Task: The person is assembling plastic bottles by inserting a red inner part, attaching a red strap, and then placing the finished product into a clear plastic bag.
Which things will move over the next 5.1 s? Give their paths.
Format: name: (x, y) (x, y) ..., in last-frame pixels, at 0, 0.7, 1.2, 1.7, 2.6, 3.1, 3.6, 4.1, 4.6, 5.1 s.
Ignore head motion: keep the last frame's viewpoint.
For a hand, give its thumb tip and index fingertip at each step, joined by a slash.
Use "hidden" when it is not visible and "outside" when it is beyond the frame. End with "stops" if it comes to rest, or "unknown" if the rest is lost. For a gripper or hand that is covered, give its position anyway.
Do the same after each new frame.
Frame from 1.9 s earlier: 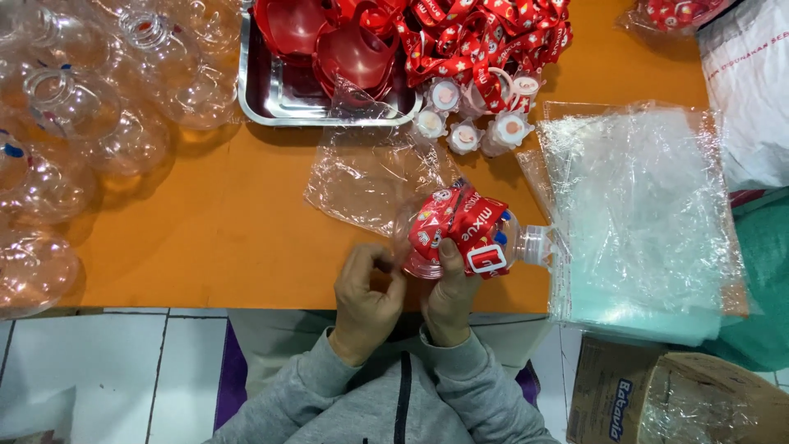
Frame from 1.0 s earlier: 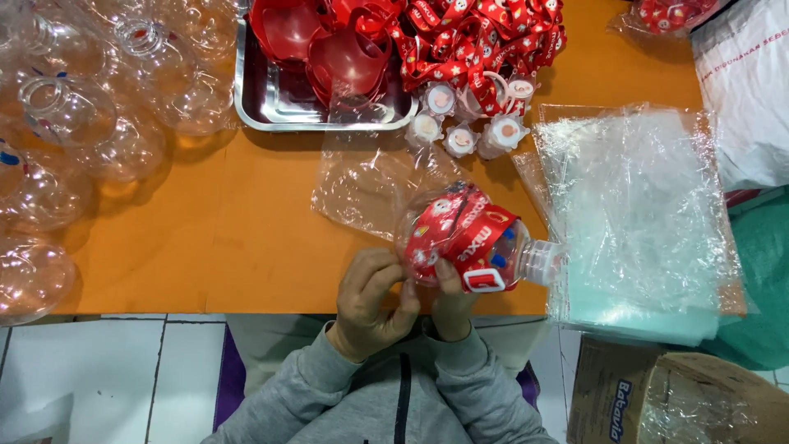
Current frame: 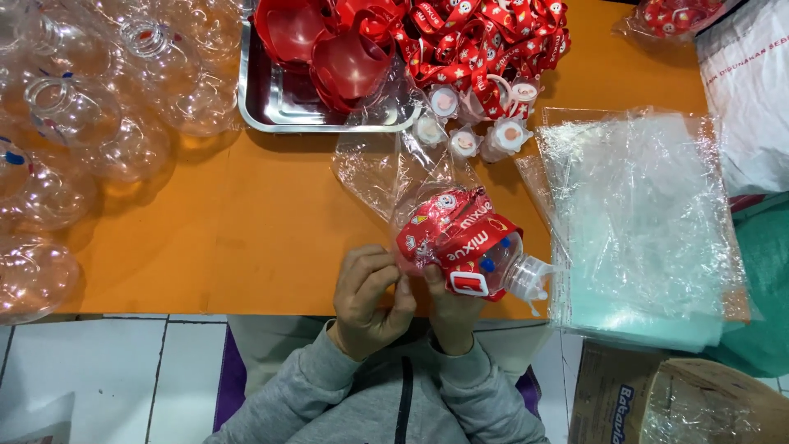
clear bottle with red strap: (464, 242) (471, 235) (464, 223) (453, 214) (428, 238) (416, 265) (421, 260) (418, 242) (422, 232) (423, 229)
clear plastic bag: (404, 160) (404, 148) (385, 135) (370, 149) (339, 151) (343, 169) (344, 158) (331, 147) (338, 146) (339, 153)
left hand: (403, 276)/(405, 278) (398, 238)/(371, 199) (426, 248)/(384, 196) (392, 234)/(379, 207) (349, 182)/(348, 187) (361, 210)/(362, 199) (354, 193)/(355, 204) (359, 223)/(341, 191) (361, 245)/(337, 211) (362, 249)/(361, 245)
right hand: (431, 261)/(428, 262) (447, 258)/(489, 231) (469, 243)/(481, 212) (491, 230)/(465, 202) (430, 266)/(436, 228) (420, 292)/(434, 254) (425, 294)/(436, 251) (450, 248)/(424, 220) (453, 240)/(427, 214) (449, 240)/(433, 215)

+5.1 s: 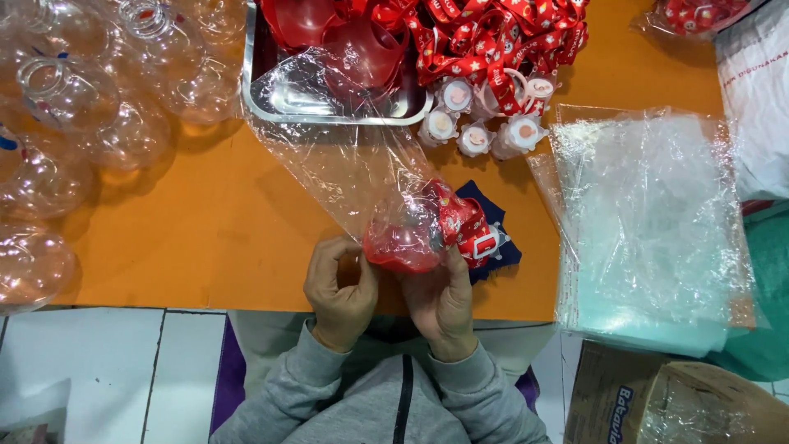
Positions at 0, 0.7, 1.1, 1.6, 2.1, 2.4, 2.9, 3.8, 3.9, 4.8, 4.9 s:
clear bottle with red strap: (427, 229) (438, 226) (441, 223) (455, 223) (465, 225) (470, 222) (455, 227) (437, 224) (426, 221) (459, 224) (461, 230)
clear plastic bag: (341, 148) (355, 149) (357, 148) (382, 129) (406, 126) (406, 127) (370, 135) (393, 179) (391, 181) (438, 222) (448, 231)
left hand: (364, 249)/(362, 244) (379, 253)/(383, 241) (385, 250)/(385, 244) (371, 221)/(354, 237) (438, 241)/(434, 194) (460, 255)/(440, 202) (425, 247)/(411, 194) (423, 239)/(427, 208) (421, 235)/(428, 209) (429, 360)/(381, 260) (435, 330)/(369, 164)
right hand: (454, 242)/(438, 215) (462, 239)/(447, 211) (464, 235)/(446, 207) (473, 239)/(468, 207) (471, 247)/(487, 211) (461, 247)/(479, 215) (428, 254)/(439, 222) (415, 275)/(451, 230) (422, 275)/(459, 229) (484, 235)/(487, 194) (476, 235)/(483, 193)

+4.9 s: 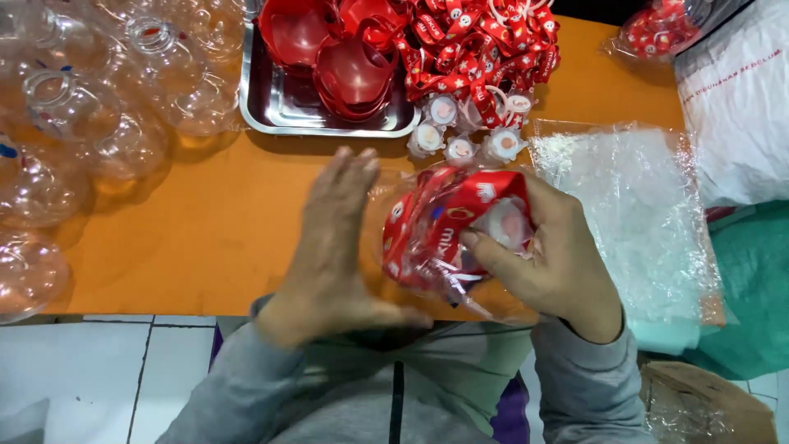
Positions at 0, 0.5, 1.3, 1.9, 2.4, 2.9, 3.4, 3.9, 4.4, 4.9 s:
clear bottle with red strap: (454, 231) (413, 233) (407, 242) (408, 224) (403, 190) (391, 223) (384, 205) (422, 237) stops
clear plastic bag: (441, 232) (412, 236) (412, 249) (405, 225) (403, 190) (399, 224) (395, 210) (423, 241) (418, 239) (427, 239)
left hand: (431, 326)/(370, 170) (433, 296)/(379, 184) (395, 217)/(391, 222) (431, 231)/(431, 219) (474, 297)/(465, 284) (341, 239)/(304, 167) (397, 260)/(378, 215) (451, 414)/(484, 357) (363, 223)/(378, 168) (370, 219)/(390, 168)
right hand: (467, 235)/(473, 196) (405, 253)/(413, 196) (409, 262)/(408, 209) (436, 243)/(433, 187) (432, 232)/(461, 216) (424, 249)/(456, 198) (419, 228)/(447, 194) (434, 252)/(439, 194) (413, 255)/(409, 183) (496, 358)/(461, 235)

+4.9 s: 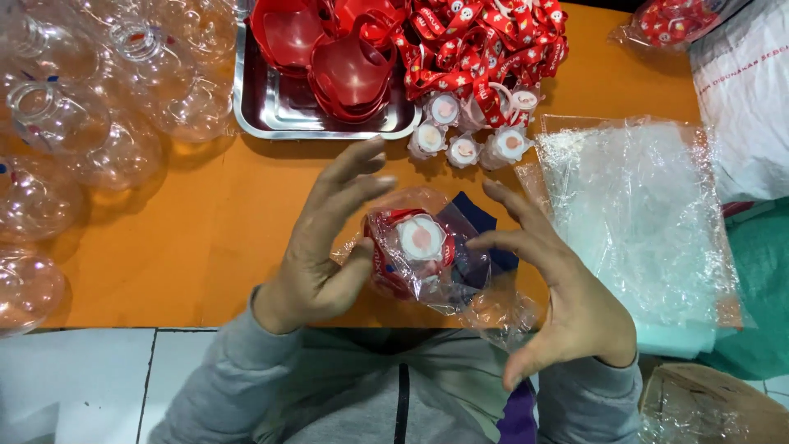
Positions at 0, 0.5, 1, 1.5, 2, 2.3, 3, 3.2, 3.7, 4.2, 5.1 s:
clear bottle with red strap: (407, 250) (407, 250) (407, 250) (407, 250) (407, 250) (407, 250) (407, 250) (407, 250) (407, 250) (407, 250) (552, 243)
clear plastic bag: (429, 255) (434, 251) (425, 260) (430, 254) (427, 250) (425, 239) (424, 236) (413, 230) (392, 224) (392, 236) (503, 229)
left hand: (369, 233)/(389, 181) (382, 243)/(380, 223) (389, 229)/(379, 223) (372, 203)/(375, 192) (367, 204)/(378, 194) (350, 195)/(395, 174) (390, 219)/(367, 234) (347, 181)/(364, 197) (292, 161)/(282, 140) (341, 235)/(350, 189) (521, 259)/(482, 206)
right hand: (502, 381)/(466, 247) (486, 266)/(478, 256) (463, 254)/(485, 244) (488, 199)/(469, 179) (481, 209)/(469, 180) (495, 183)/(474, 163) (479, 182)/(495, 216) (493, 167)/(496, 209) (470, 180)/(481, 184) (475, 206)/(454, 196) (551, 196)/(528, 207)

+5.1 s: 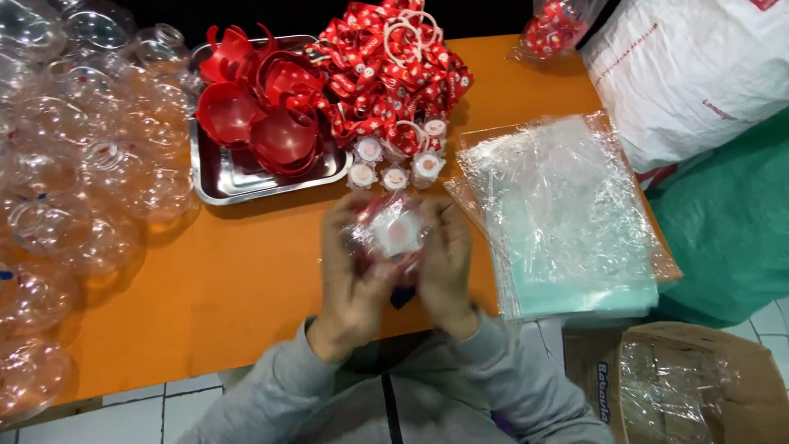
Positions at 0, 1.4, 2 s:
clear bottle with red strap: (391, 239) outside outside
clear plastic bag: (391, 237) (530, 3) (507, 0)
left hand: (405, 257)/(372, 223) (535, 36)/outside (509, 34)/outside
right hand: (427, 204)/(415, 216) (558, 10)/(529, 15) (556, 30)/(559, 34)

